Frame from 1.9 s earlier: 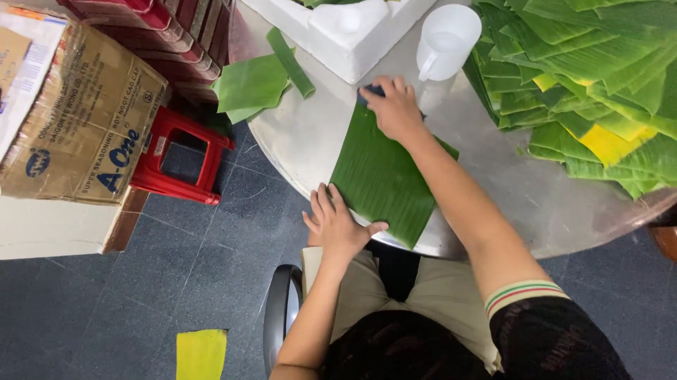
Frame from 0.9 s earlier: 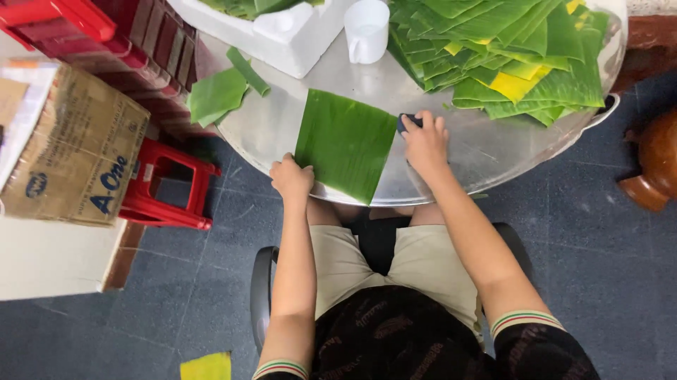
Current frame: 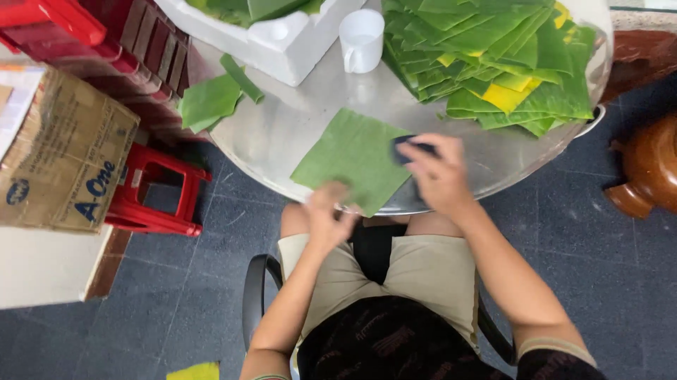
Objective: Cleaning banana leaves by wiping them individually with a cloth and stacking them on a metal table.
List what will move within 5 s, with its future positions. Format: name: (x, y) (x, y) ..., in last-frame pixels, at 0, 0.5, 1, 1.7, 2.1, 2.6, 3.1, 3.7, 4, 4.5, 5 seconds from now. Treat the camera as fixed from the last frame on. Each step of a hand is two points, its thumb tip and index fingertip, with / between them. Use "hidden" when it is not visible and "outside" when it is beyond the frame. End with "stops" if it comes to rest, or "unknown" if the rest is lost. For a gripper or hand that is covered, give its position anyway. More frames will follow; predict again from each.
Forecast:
dark blue cloth: (407, 149) (297, 176) (298, 173) (367, 200) (382, 204) (314, 149) (321, 145) (364, 99) (333, 128) (362, 119) (393, 121)
square banana leaf piece: (354, 160) (369, 155) (370, 154) (366, 154) (366, 147) (372, 147) (368, 152) (365, 152) (369, 151) (368, 153) (359, 153)
left hand: (364, 211)/(351, 191) (318, 196)/(292, 183) (317, 199)/(292, 183) (318, 189)/(295, 177) (321, 176)/(297, 164) (318, 180)/(298, 168) (317, 182)/(298, 173) (314, 180)/(300, 174) (314, 181)/(297, 170) (314, 180)/(296, 169) (346, 198)/(324, 180)
right hand: (410, 161)/(405, 147) (303, 182)/(296, 177) (307, 191)/(294, 178) (377, 208)/(362, 206) (390, 208)/(376, 207) (323, 169)/(310, 154) (332, 153)/(320, 147) (361, 114)/(356, 107) (347, 138)/(331, 130) (360, 136)/(357, 126) (387, 136)/(385, 128)

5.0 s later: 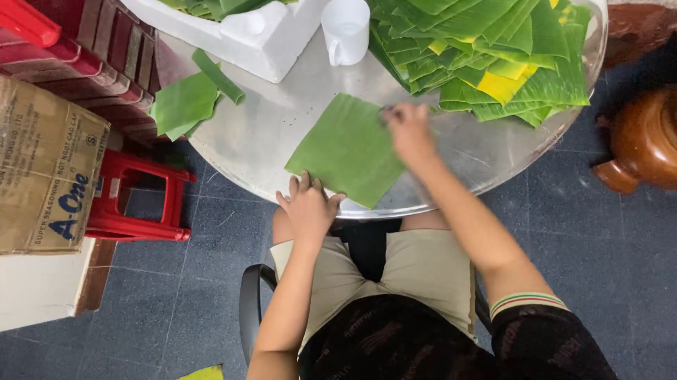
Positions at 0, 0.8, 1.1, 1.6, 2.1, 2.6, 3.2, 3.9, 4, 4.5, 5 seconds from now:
dark blue cloth: (388, 114) (336, 161) (415, 89) (491, 141) (444, 134) (336, 98) (450, 142) (462, 139) stops
square banana leaf piece: (354, 150) (360, 146) (353, 147) (360, 139) (362, 146) (363, 162) (358, 144) outside outside outside outside
left hand: (343, 199)/(319, 180) (356, 203)/(317, 182) (369, 206)/(349, 185) (373, 188)/(376, 179) (299, 148)/(304, 148) (300, 164)/(301, 161) (292, 127)/(295, 128) outside outside outside (442, 4)/(444, 2)
right hand: (383, 131)/(380, 122) (343, 170)/(336, 160) (411, 106)/(409, 94) (490, 144)/(493, 129) (440, 149)/(439, 133) (343, 119)/(331, 109) (445, 154)/(438, 143) (461, 149)/(459, 133) (463, 149)/(459, 132) (459, 153)/(457, 136) (462, 147)/(459, 133)

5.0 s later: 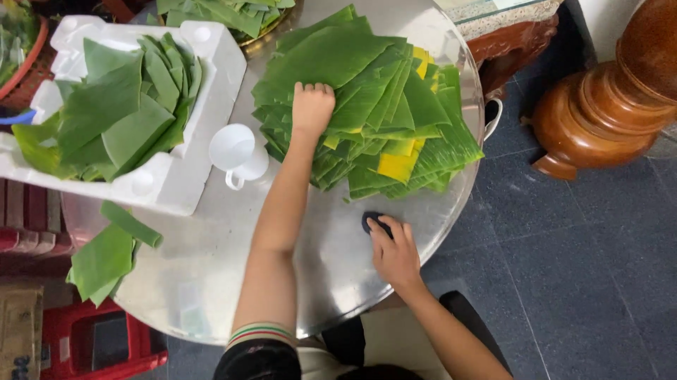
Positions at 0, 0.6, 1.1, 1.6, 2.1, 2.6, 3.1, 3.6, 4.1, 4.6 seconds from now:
dark blue cloth: (373, 223) (391, 233) (272, 228) (239, 246) (265, 275) (257, 270) (251, 200) (251, 247) (257, 284) (279, 276)
square banana leaf piece: (319, 61) (321, 254) (329, 257) (302, 242) (302, 239) (287, 256) (284, 268) (283, 260) (290, 254) (286, 249)
left hand: (321, 97)/(323, 94) (364, 277)/(367, 276) (284, 272)/(272, 247) (261, 278)/(240, 259) (243, 267)/(245, 252) (266, 289)/(234, 265) (264, 295)/(233, 271) (260, 299)/(231, 272) (242, 286)/(237, 269) (247, 283)/(235, 273)
right hand: (375, 233)/(367, 221) (395, 231)/(393, 221) (275, 233)/(267, 229) (249, 249)/(245, 250) (266, 273)/(275, 278) (264, 274)/(255, 280) (254, 204)/(251, 199) (276, 227)/(271, 215) (263, 288)/(258, 286) (285, 286)/(279, 283)

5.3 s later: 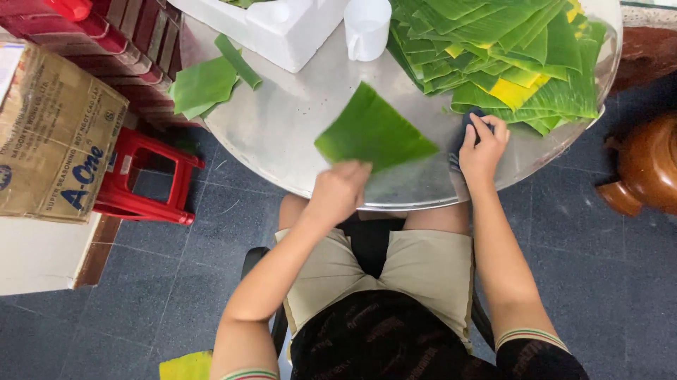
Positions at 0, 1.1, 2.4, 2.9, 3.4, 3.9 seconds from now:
dark blue cloth: (473, 121) (312, 132) (310, 135) (362, 80) (370, 85) hidden
square banana leaf piece: (372, 134) (389, 156) (383, 137) (374, 140) stops
left hand: (358, 181)/(366, 176) (305, 151)/(304, 141) (307, 148)/(302, 143) (304, 150)/(305, 142) stops
right hand: (471, 125)/(470, 116) (318, 149)/(305, 139) (321, 134)/(311, 134) (364, 99)/(356, 93) (368, 102)/(362, 93) (363, 97)/(360, 95)

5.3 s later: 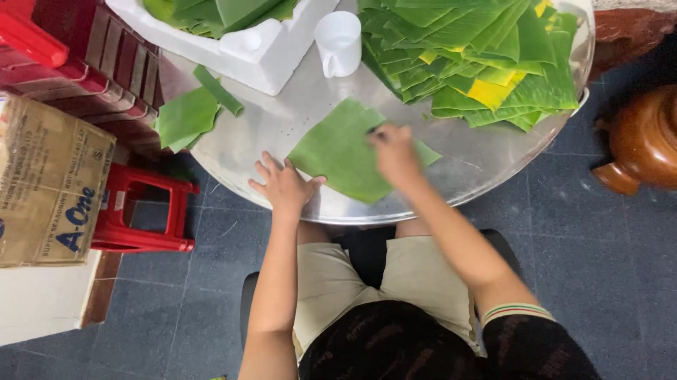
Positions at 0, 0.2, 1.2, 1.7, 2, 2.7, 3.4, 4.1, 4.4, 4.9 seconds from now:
dark blue cloth: (374, 133) (383, 122) (328, 162) (332, 172) (400, 146) (468, 139) (474, 135) (475, 136) (478, 135) (487, 134)
square banana leaf piece: (358, 151) (357, 151) (370, 143) (359, 141) (401, 127) (376, 162) outside outside stops
dark green banana leaf piece: hidden hidden outside outside outside outside outside outside outside (412, 100)
left hand: (323, 183)/(286, 163) (324, 181)/(287, 161) (321, 186)/(289, 165) (317, 182)/(287, 154) (324, 181)/(298, 151) (318, 143)/(313, 136) outside (444, 20)/outside (446, 19)/(448, 17) (395, 145)/(395, 144)
right hand: (368, 150)/(369, 143) (378, 150)/(377, 138) (344, 172)/(329, 161) (343, 185)/(330, 175) (399, 162)/(390, 149) (466, 151)/(462, 135) (473, 141)/(467, 133) (473, 146)/(467, 136) (475, 143)/(468, 134) (486, 141)/(484, 133)

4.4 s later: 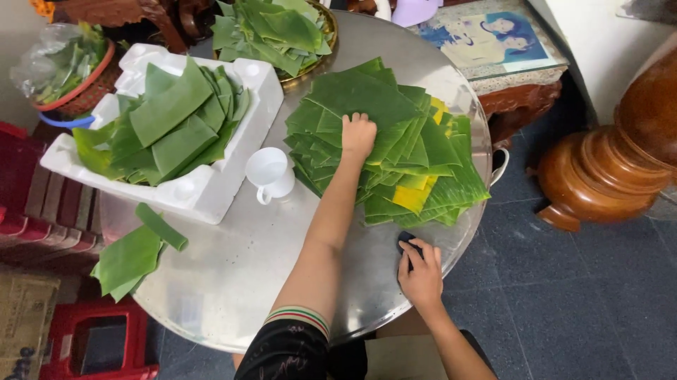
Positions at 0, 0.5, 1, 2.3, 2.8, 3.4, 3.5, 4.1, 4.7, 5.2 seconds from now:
dark blue cloth: (408, 243) (416, 240) (308, 285) (254, 265) (259, 273) (309, 266) (348, 260) (409, 253) (395, 354) outside
dark green banana leaf piece: (360, 98) (346, 212) (321, 280) (335, 269) (330, 268) (325, 270) (321, 269) (325, 271) (321, 269) (354, 269)
left hand: (365, 132)/(367, 130) (338, 256)/(339, 255) (279, 307)/(278, 297) (251, 286)/(253, 276) (251, 285)/(252, 275) (254, 284)/(252, 275) (256, 284)/(252, 276) (344, 329)/(340, 319) (318, 315)/(335, 294) (299, 304)/(313, 286)
right hand: (408, 251)/(399, 244) (417, 245)/(413, 240) (311, 293)/(301, 293) (264, 274)/(252, 269) (290, 262)/(278, 255) (315, 283)/(305, 271) (352, 279)/(342, 263) (415, 256)/(407, 245) unknown

